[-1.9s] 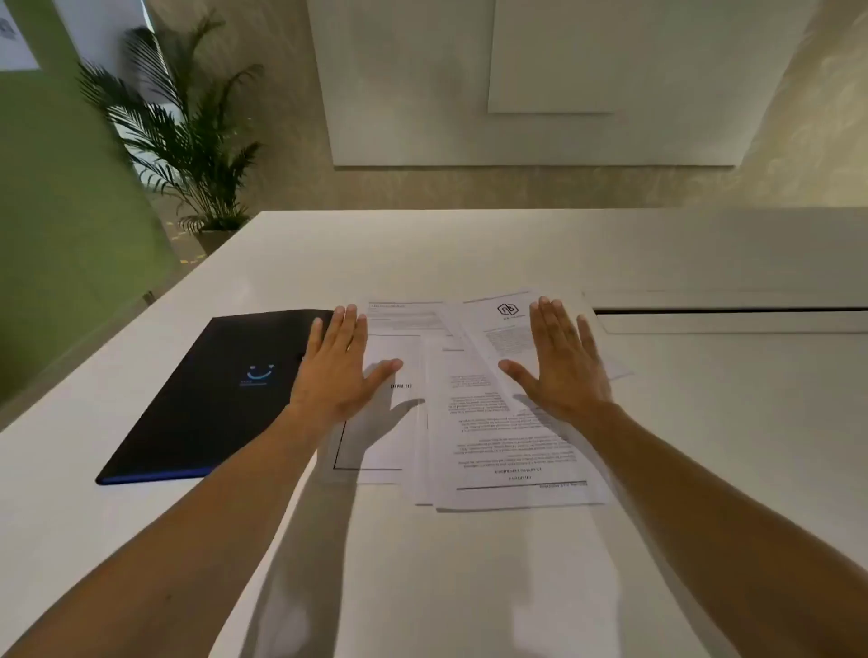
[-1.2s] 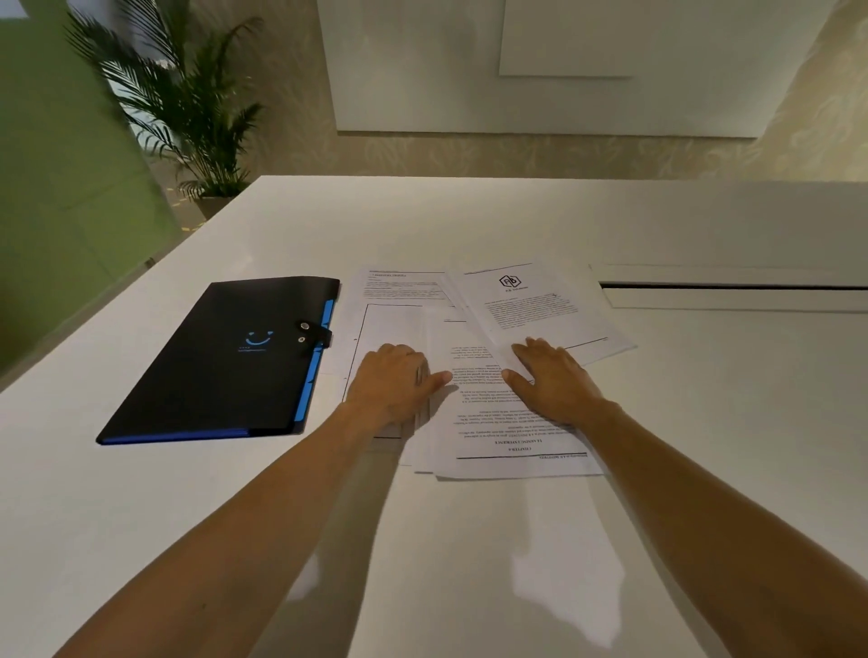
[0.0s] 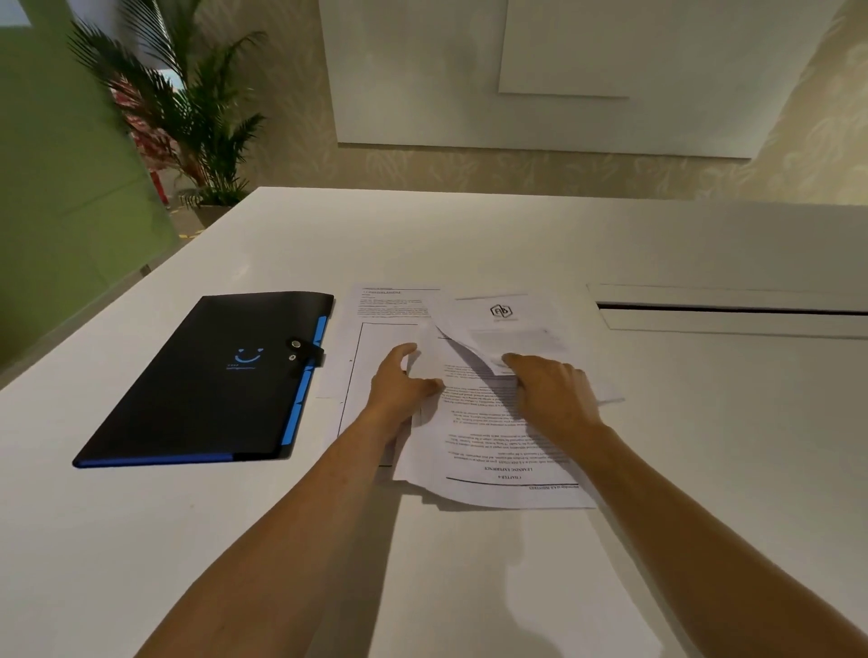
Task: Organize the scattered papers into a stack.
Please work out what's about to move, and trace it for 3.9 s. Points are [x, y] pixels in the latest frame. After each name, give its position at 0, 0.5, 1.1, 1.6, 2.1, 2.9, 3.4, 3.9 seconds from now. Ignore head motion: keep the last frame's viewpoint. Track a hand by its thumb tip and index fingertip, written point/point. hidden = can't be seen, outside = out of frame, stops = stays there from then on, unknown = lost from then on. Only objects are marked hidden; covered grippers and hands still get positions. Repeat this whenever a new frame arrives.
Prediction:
stack of printed white papers: [491, 400] [488, 397] [501, 316] [466, 298] [469, 306] [483, 388] [457, 398] [457, 397]
left hand: [444, 383]/[418, 348] [444, 366]/[419, 361] [430, 314]/[417, 288] [402, 293]/[385, 258] [406, 294]/[393, 263] [383, 365]/[350, 348] [390, 370]/[345, 356] [407, 370]/[365, 355]
right hand: [521, 379]/[509, 368] [432, 456]/[442, 422] [545, 336]/[540, 312] [525, 324]/[547, 283] [518, 321]/[541, 290] [525, 391]/[520, 375] [513, 379]/[511, 368] [506, 384]/[508, 369]

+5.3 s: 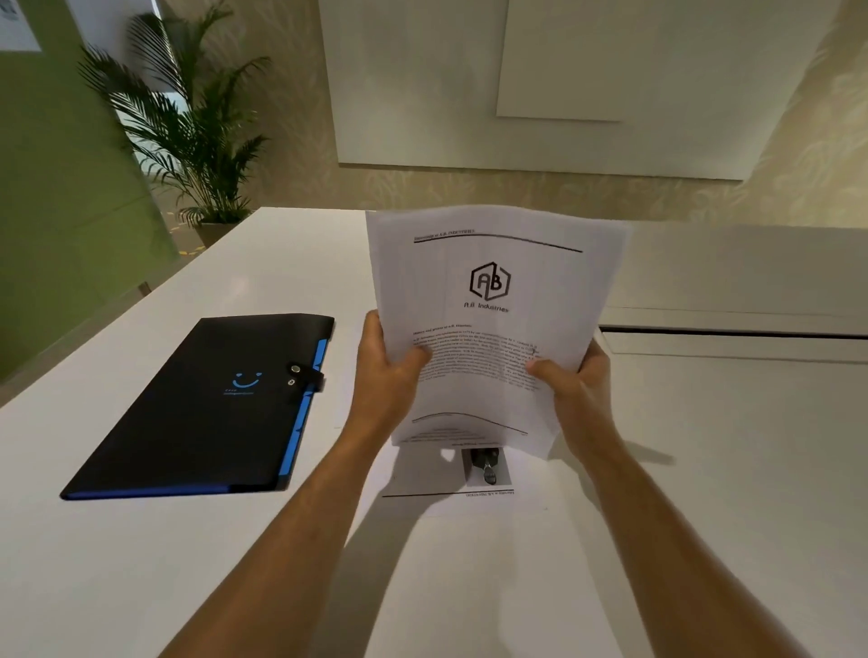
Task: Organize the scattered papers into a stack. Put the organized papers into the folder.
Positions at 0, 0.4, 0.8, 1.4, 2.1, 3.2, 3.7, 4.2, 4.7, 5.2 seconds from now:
stack of printed white papers: [486, 336] [492, 333] [504, 415] [469, 424] [455, 403] [475, 305] [471, 313] [473, 299] [470, 320] [476, 321]
white sheet with text and photo: [445, 468] [445, 468] [445, 468] [418, 333] [423, 268] [504, 139] hidden hidden hidden hidden
left hand: [428, 341]/[405, 305] [403, 342]/[390, 320] [376, 384]/[341, 373] [397, 368]/[383, 377] [419, 366]/[413, 342] [413, 264]/[383, 236] [419, 274]/[386, 247] [414, 276]/[404, 251] [422, 323]/[407, 293] [431, 317]/[417, 289]
right hand: [529, 368]/[537, 329] [538, 346]/[547, 324] [547, 414]/[543, 399] [524, 416]/[524, 402] [499, 384]/[513, 368] [529, 278]/[559, 234] [526, 298]/[564, 257] [523, 304]/[545, 265] [519, 347]/[538, 310] [523, 350]/[526, 318]

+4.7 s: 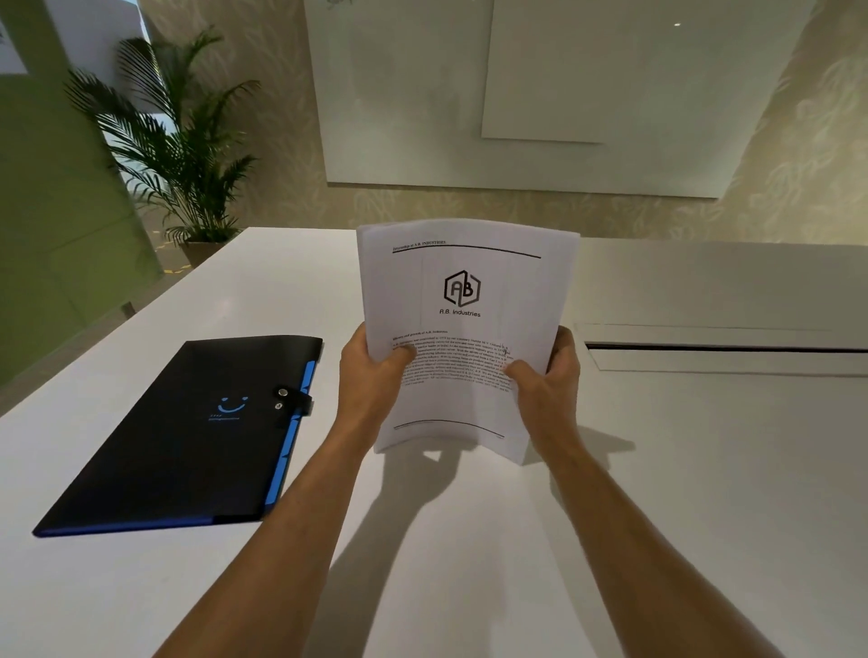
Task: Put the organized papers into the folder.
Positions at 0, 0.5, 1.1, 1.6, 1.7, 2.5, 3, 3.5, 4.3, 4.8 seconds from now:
stack of printed white papers: [458, 342] [465, 343] [463, 336] [468, 343] [465, 343] [459, 313] [491, 381] [469, 350] [468, 363] [467, 363]
left hand: [411, 346]/[395, 317] [420, 340]/[405, 312] [409, 319]/[410, 313] [421, 347]/[413, 329] [424, 349]/[414, 332] [438, 351]/[426, 335] [392, 359]/[387, 342] [390, 341]/[362, 326] [384, 369]/[365, 343] [380, 356]/[365, 334]
right hand: [508, 369]/[525, 332] [511, 372]/[514, 340] [510, 367]/[518, 330] [504, 375]/[514, 341] [503, 377]/[512, 343] [510, 384]/[522, 354] [556, 391]/[555, 369] [537, 368]/[543, 341] [532, 381]/[539, 361] [539, 359]/[541, 357]

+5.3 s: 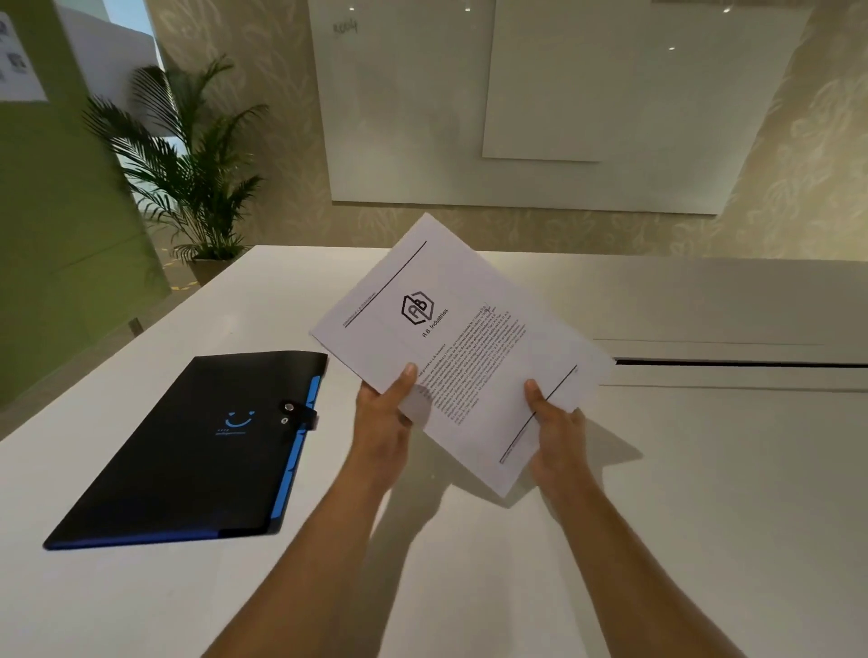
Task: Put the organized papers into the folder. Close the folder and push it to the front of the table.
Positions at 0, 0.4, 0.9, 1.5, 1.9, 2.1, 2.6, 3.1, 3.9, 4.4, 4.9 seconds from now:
stack of printed white papers: [461, 353] [450, 328] [460, 344] [461, 363] [464, 388] [470, 419] [474, 447] stops
black and blue smiley folder: [208, 441] [208, 441] [208, 441] [208, 441] [208, 441] [208, 441] [208, 441] [208, 441] [208, 441] [203, 439] [229, 428]
left hand: [420, 367]/[409, 341] [403, 330]/[392, 323] [408, 324]/[408, 310] [412, 367]/[398, 343] [412, 364]/[401, 348] [418, 398]/[412, 385] [420, 424]/[410, 413] [422, 423]/[406, 415] [271, 418]/[272, 404] [297, 431]/[289, 412] [312, 406]/[315, 398]
right hand: [523, 386]/[533, 375] [499, 395]/[518, 377] [507, 340]/[516, 313] [504, 385]/[519, 352] [509, 386]/[511, 367] [512, 414]/[518, 394] [514, 438]/[523, 419] [509, 440]/[531, 427] [325, 424]/[337, 393] [307, 412]/[314, 406] [347, 398]/[343, 403]

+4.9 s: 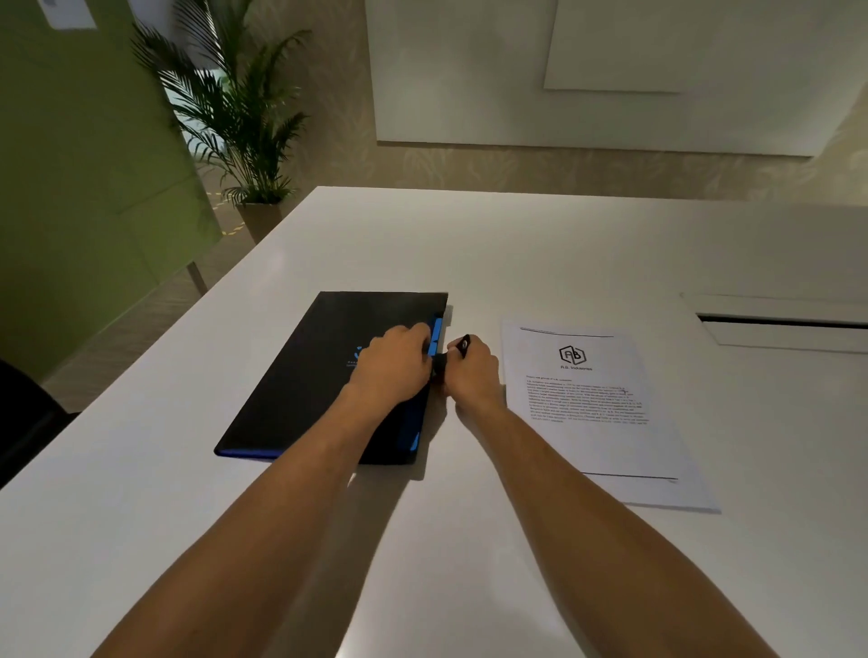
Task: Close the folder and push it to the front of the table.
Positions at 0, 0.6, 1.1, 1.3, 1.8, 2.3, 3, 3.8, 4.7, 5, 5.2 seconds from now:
stack of printed white papers: [590, 406] [590, 406] [590, 406] [590, 406] [590, 406] [587, 405] [583, 404] [584, 406] [566, 343] [549, 360] [539, 339]
black and blue smiley folder: [350, 372] [379, 354] [385, 362] [387, 369] [378, 374] [403, 374] [402, 372] [405, 371] [448, 371] [478, 376] [497, 381]
left hand: [425, 353]/[424, 345] [432, 346]/[372, 270] [402, 325]/[401, 275] [413, 337]/[441, 294] [499, 377]/[442, 378] [520, 407]/[465, 386] [518, 407]/[466, 387] [520, 408]/[466, 388] [506, 344]/[499, 348] [533, 349]/[526, 356] [543, 352]/[535, 348]
right hand: [453, 347]/[448, 351] [470, 328]/[463, 327] [464, 339]/[479, 329] [483, 344]/[507, 324] [652, 384]/[677, 387] [633, 378]/[656, 389] [642, 381]/[660, 376] [638, 389]/[642, 393] [624, 313]/[623, 297] [570, 333]/[576, 318] [537, 332]/[543, 326]

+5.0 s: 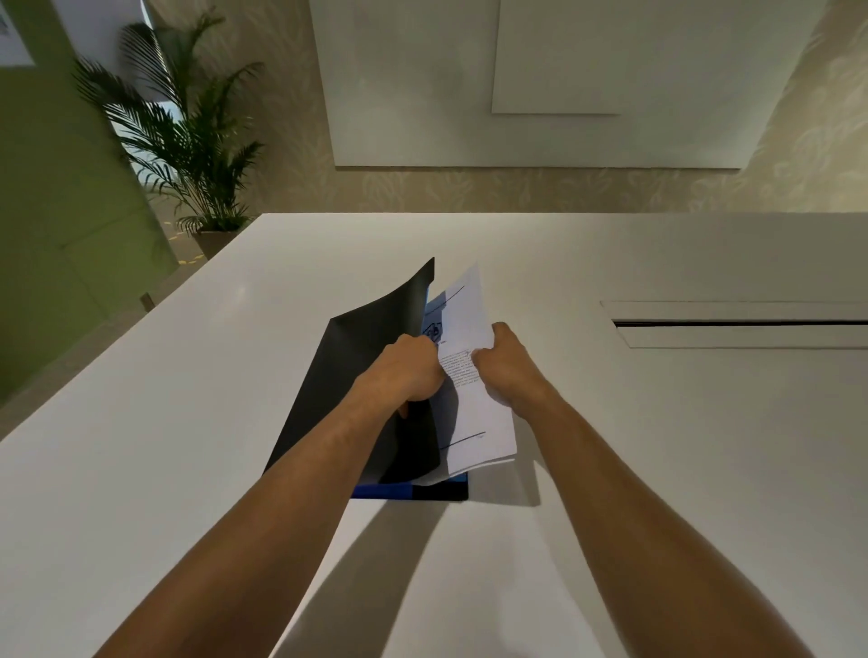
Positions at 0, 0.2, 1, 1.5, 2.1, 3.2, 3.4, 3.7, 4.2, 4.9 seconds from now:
stack of printed white papers: [464, 373] [456, 353] hidden hidden hidden hidden hidden hidden hidden hidden
black and blue smiley folder: [373, 393] [395, 397] [411, 406] [416, 409] [416, 408] [436, 412] [455, 398] [497, 365] [571, 278] [541, 269]
left hand: [436, 363]/[430, 371] [446, 366]/[442, 363] [494, 394]/[485, 363] [478, 406]/[471, 391] [477, 403]/[476, 379] [386, 392]/[362, 385] [396, 387]/[377, 369] [436, 356]/[420, 334] [524, 296]/[504, 282] [507, 275]/[494, 272]
right hand: [475, 346]/[485, 331] [446, 347]/[456, 341] [512, 375]/[515, 359] [487, 397]/[483, 378] [486, 406]/[482, 381] [509, 406]/[526, 398] [532, 400]/[530, 397] [568, 406]/[570, 386] [632, 315]/[630, 299] [589, 284]/[590, 282]

